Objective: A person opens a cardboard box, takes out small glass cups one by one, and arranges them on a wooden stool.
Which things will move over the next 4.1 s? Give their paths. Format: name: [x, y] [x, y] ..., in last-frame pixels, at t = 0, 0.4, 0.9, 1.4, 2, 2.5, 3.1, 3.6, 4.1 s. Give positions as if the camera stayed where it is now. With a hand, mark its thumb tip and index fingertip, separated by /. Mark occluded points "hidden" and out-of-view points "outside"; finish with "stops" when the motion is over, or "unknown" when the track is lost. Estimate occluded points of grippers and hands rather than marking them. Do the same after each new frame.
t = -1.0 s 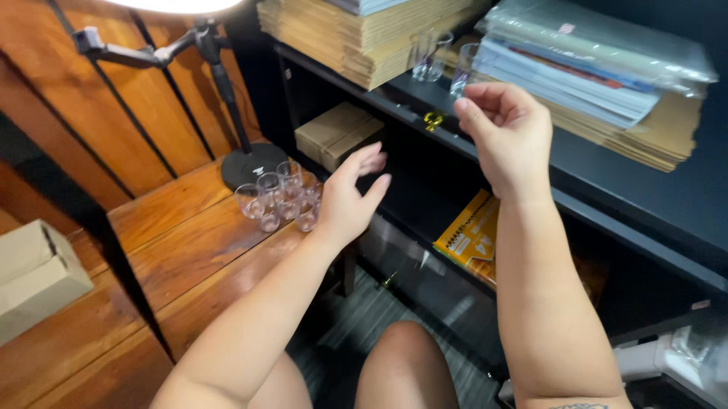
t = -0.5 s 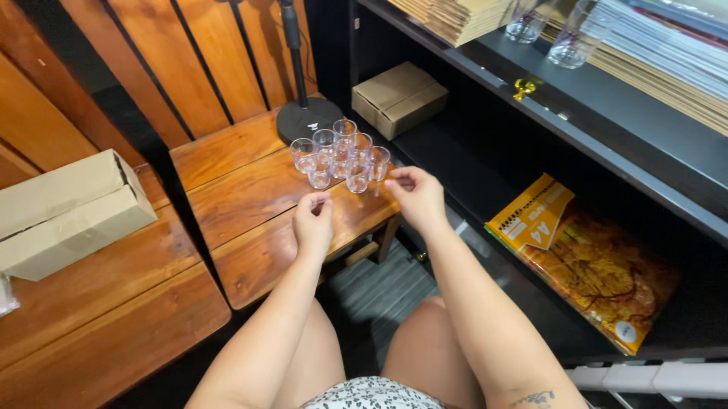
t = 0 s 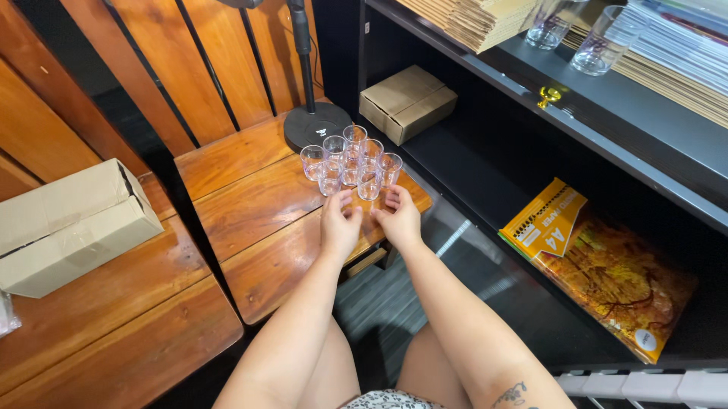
small clear glass cup: [369, 182] [369, 182] [364, 186] [366, 197] [409, 158] [522, 48] [558, 34] stops
left hand: [364, 208]/[353, 188] [365, 212]/[352, 181] [365, 212]/[352, 181] [366, 206]/[353, 188] [411, 172]/[399, 152] [530, 70]/[517, 43] [575, 49]/[551, 31] [582, 52]/[555, 33] [576, 65]/[556, 27]
right hand: [369, 214]/[391, 187] [361, 210]/[377, 184] [359, 212]/[373, 188] [357, 213]/[373, 187] [399, 185]/[420, 159] [511, 84]/[552, 57] [553, 57]/[591, 37] [547, 57]/[583, 42] [566, 59]/[589, 45]

